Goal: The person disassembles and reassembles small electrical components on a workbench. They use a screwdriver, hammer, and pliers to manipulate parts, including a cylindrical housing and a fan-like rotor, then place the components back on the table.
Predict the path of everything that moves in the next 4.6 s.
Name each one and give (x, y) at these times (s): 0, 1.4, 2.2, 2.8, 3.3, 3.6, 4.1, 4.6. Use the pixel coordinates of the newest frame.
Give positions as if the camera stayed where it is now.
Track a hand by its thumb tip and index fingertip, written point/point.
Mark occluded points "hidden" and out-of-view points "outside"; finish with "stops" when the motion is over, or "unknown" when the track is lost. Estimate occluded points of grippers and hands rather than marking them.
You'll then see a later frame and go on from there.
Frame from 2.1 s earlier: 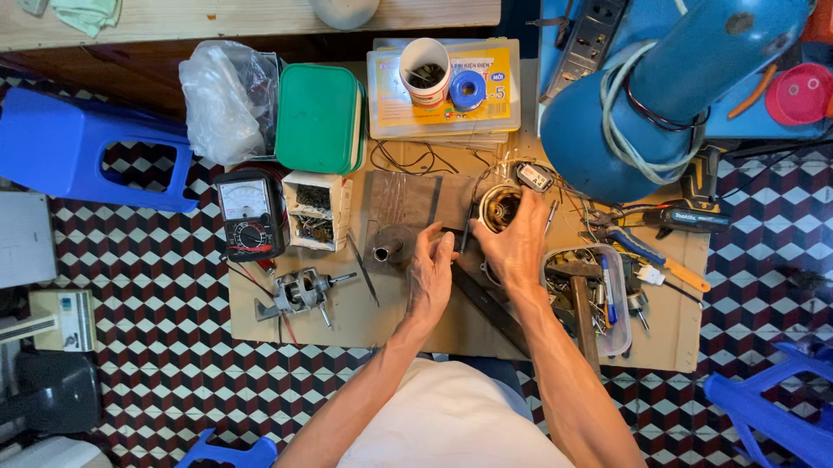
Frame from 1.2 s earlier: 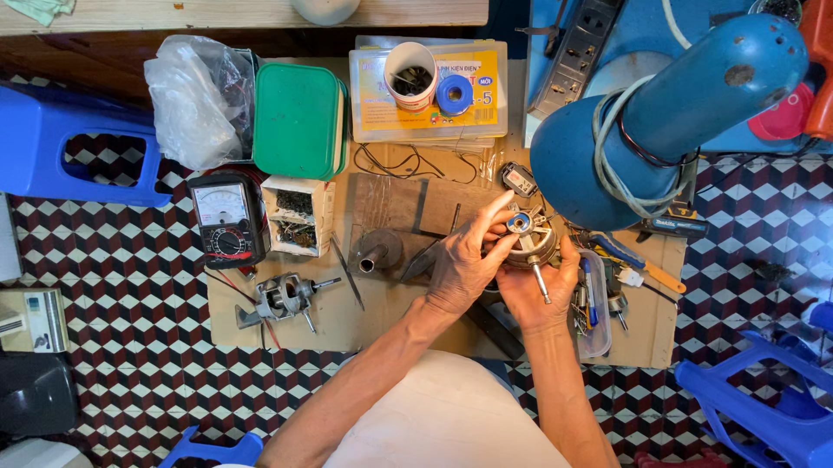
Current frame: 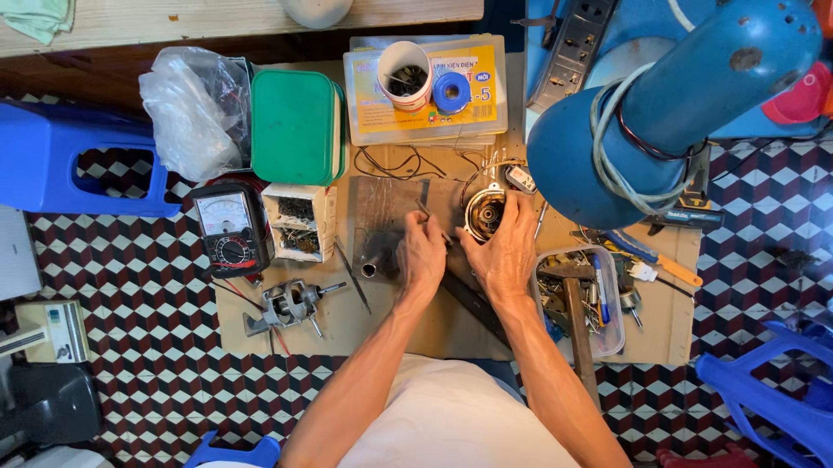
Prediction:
hammer with wooden handle: (574, 312) (598, 315) (586, 307) (590, 302) (592, 290) (578, 277) (574, 273) (569, 272)
thin metal punch rod: (432, 221) (526, 220) (519, 218) stops
left hand: (436, 218)/(426, 219) (492, 211)/(494, 201) (490, 211)/(492, 201) stops
right hand: (458, 233)/(512, 188) (578, 303)/(576, 303) (554, 308)/(551, 307) (555, 302)/(553, 308) (555, 289)/(567, 270) (544, 281)/(559, 260) (542, 275)/(555, 254) (534, 276)/(547, 256)

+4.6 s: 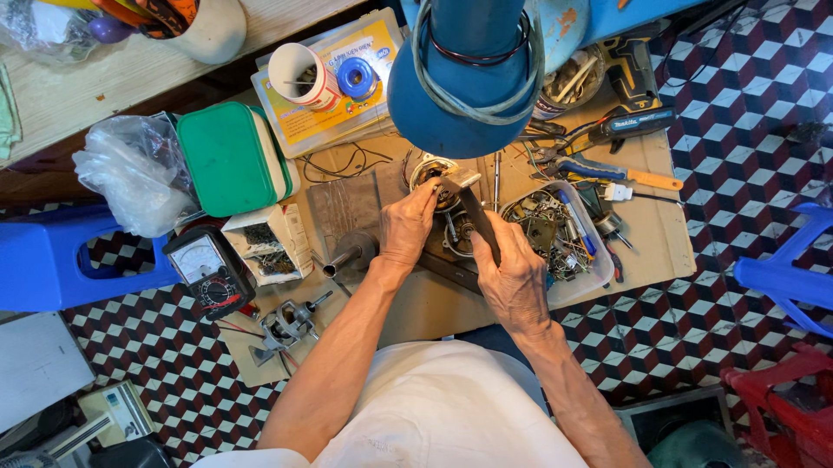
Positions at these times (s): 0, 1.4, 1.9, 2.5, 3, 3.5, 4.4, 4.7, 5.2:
metal fan motor housing with copper windings: (436, 181) (436, 181) (436, 181) (451, 200) (473, 191) (468, 196) (420, 192) (418, 197) (435, 187)
hammer with wooden handle: (480, 221) (554, 278) (526, 296) (488, 321) (488, 321) (488, 321) (488, 321) (488, 321) (554, 274)
thin metal punch rod: (435, 187) (393, 184) (384, 206) (412, 209) (435, 201) (428, 193) (371, 233) (373, 209) (425, 189)
left hand: (434, 193)/(437, 178) (394, 196)/(394, 182) (386, 213)/(398, 208) (424, 211)/(428, 200) (450, 202)/(443, 186) (441, 195)/(435, 179) (359, 225)/(375, 217) (371, 205)/(382, 198) (427, 190)/(421, 180)
right hand: (475, 236)/(483, 213) (558, 278)/(580, 272) (450, 228)/(495, 182) (477, 185)/(461, 178) (510, 173)/(473, 171) (509, 173)/(469, 173) (407, 214)/(441, 164) (410, 223)/(445, 166) (558, 244)/(575, 247)

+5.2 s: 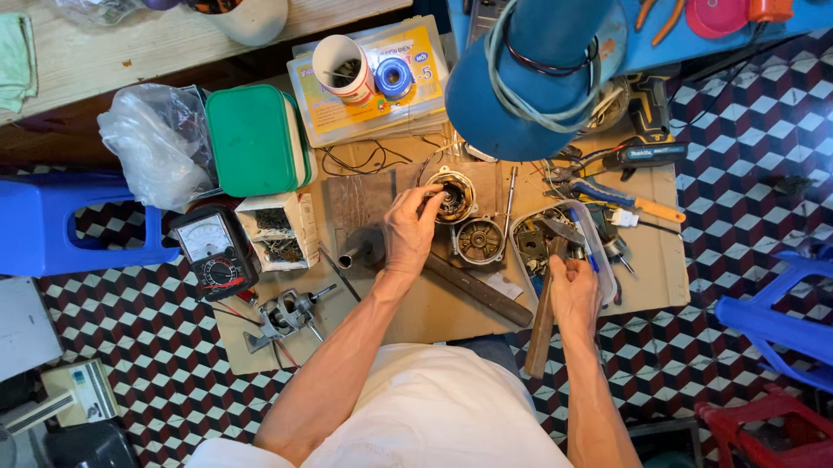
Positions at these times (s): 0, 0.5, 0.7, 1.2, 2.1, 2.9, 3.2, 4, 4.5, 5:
hammer with wooden handle: (549, 289) (563, 283) (564, 271) (531, 270) (528, 265) (523, 258) (513, 246) (481, 239) (476, 239) (567, 280)
thin metal punch rod: (439, 194) (442, 191) (443, 191) (442, 195) (444, 195) (445, 195) (445, 197) (442, 199) (440, 201) (399, 193)
left hand: (440, 195)/(436, 184) (443, 197)/(445, 183) (443, 198)/(444, 184) (444, 197)/(446, 186) (445, 198)/(446, 187) (447, 199)/(449, 188) (447, 199)/(449, 187) (443, 206)/(441, 208) (446, 209)/(445, 202) (393, 193)/(392, 188)
right hand: (553, 261)/(567, 266) (554, 264)/(558, 258) (545, 274)/(547, 261) (511, 278)/(514, 266) (508, 273)/(514, 255) (505, 269)/(513, 252) (500, 254)/(510, 229) (480, 251)/(485, 220) (473, 251)/(479, 219) (560, 286)/(578, 267)

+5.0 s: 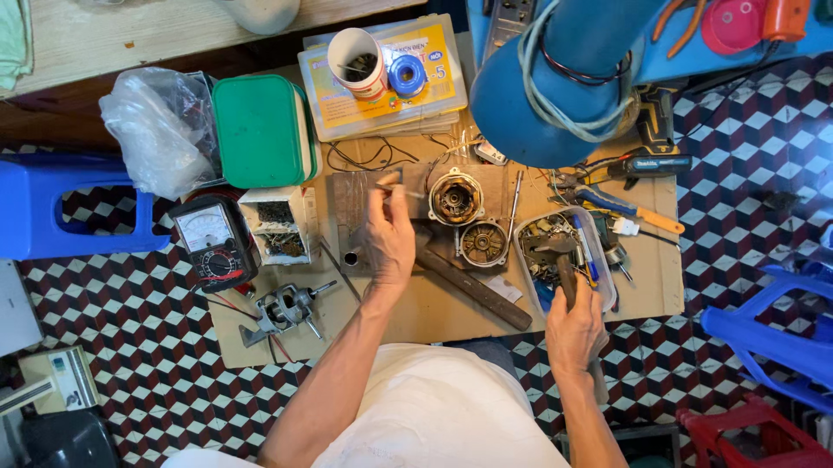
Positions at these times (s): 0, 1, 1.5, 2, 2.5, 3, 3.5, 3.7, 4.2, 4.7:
metal fan motor housing with copper windings: (456, 199) (489, 195) (499, 201) (502, 200) (498, 204) (492, 201) (488, 200) (487, 200) (476, 197) (457, 190)
hammer with wooden handle: (569, 286) (519, 336) stops
left hand: (398, 191)/(397, 186) (454, 203)/(448, 186) (476, 199)/(474, 174) (482, 211)/(490, 184) (482, 212)/(487, 192) (465, 223)/(467, 195) (460, 222)/(463, 199) (460, 221)/(461, 198) (439, 210)/(435, 201) (421, 192)/(432, 206)
right hand: (558, 290)/(578, 272) (534, 189)/(507, 172) (542, 187)/(504, 177) (540, 186)/(503, 182) (533, 189)/(501, 186) (531, 188)/(491, 185) (531, 186)/(487, 185) (529, 186)/(487, 186) (496, 189)/(484, 188) (423, 209)/(484, 162)

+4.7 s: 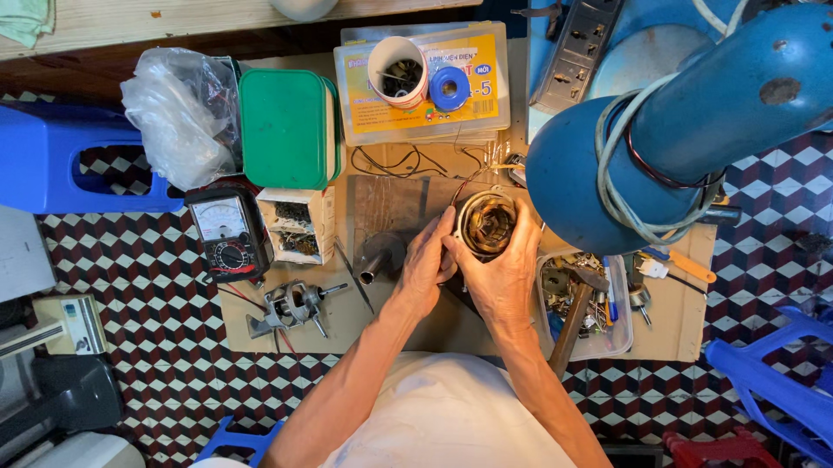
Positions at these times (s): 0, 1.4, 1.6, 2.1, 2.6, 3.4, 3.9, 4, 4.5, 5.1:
hammer with wooden handle: (573, 321) (573, 321) (573, 321) (570, 349) (597, 321) (573, 339) (569, 334) (567, 333) (559, 327) (549, 312)
thin metal punch rod: hidden (428, 202) (410, 245) (455, 213) (487, 222) (478, 215) (480, 218) stops
left hand: (446, 216)/(455, 231) (429, 214)/(437, 224) (406, 227)/(413, 217) (457, 210)/(457, 193) (484, 226)/(488, 212) (477, 220)/(483, 204) (478, 221)/(485, 209) stops
right hand: (447, 240)/(521, 197) (455, 240)/(507, 195) (456, 240)/(502, 194) (562, 288)/(592, 277) (579, 312)/(592, 310) (549, 330)/(552, 324) (545, 328)/(548, 318) (542, 324)/(548, 314) (534, 321)/(540, 313) (524, 300)/(543, 276)

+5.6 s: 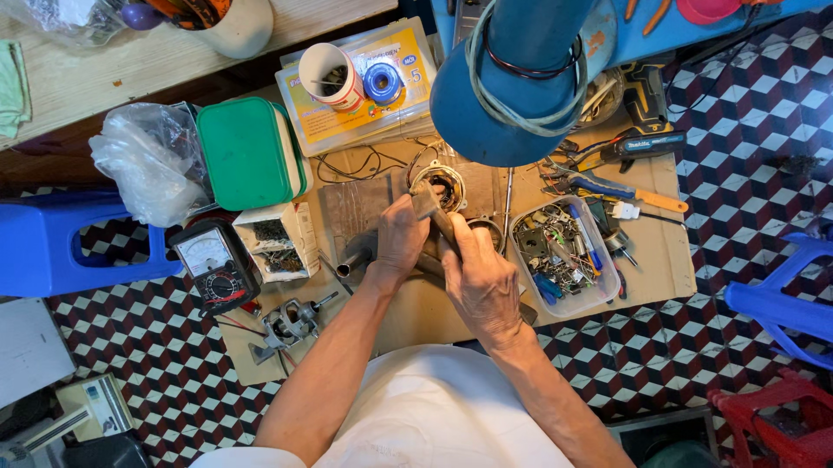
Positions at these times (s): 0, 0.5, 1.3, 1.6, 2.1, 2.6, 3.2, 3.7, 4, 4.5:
metal fan motor housing with copper windings: (440, 190) (440, 190) (440, 190) (440, 190) (440, 190) (440, 190) (440, 190) (474, 208) (490, 211) (479, 207)
hammer with wooden handle: (449, 234) (468, 250) (441, 233) (471, 241) (466, 230) (579, 274) stops
thin metal punch rod: hidden hidden hidden hidden (434, 199) (400, 199) (383, 210) stops
left hand: (430, 212)/(438, 191) (432, 202)/(438, 189) (430, 208)/(442, 189) (433, 201)/(438, 191) (439, 204)/(439, 204) (397, 205)/(394, 190) (401, 220)/(374, 204) (421, 233)/(415, 216) (449, 218)/(454, 198) (450, 216)/(452, 196)
right hand: (449, 250)/(457, 216) (472, 259)/(484, 228) (455, 252)/(467, 219) (471, 249)/(478, 221) (463, 251)/(470, 216) (563, 287)/(582, 265) (467, 261)/(514, 219) (462, 220)/(492, 195) (532, 198)/(496, 191) (520, 193)/(485, 190)

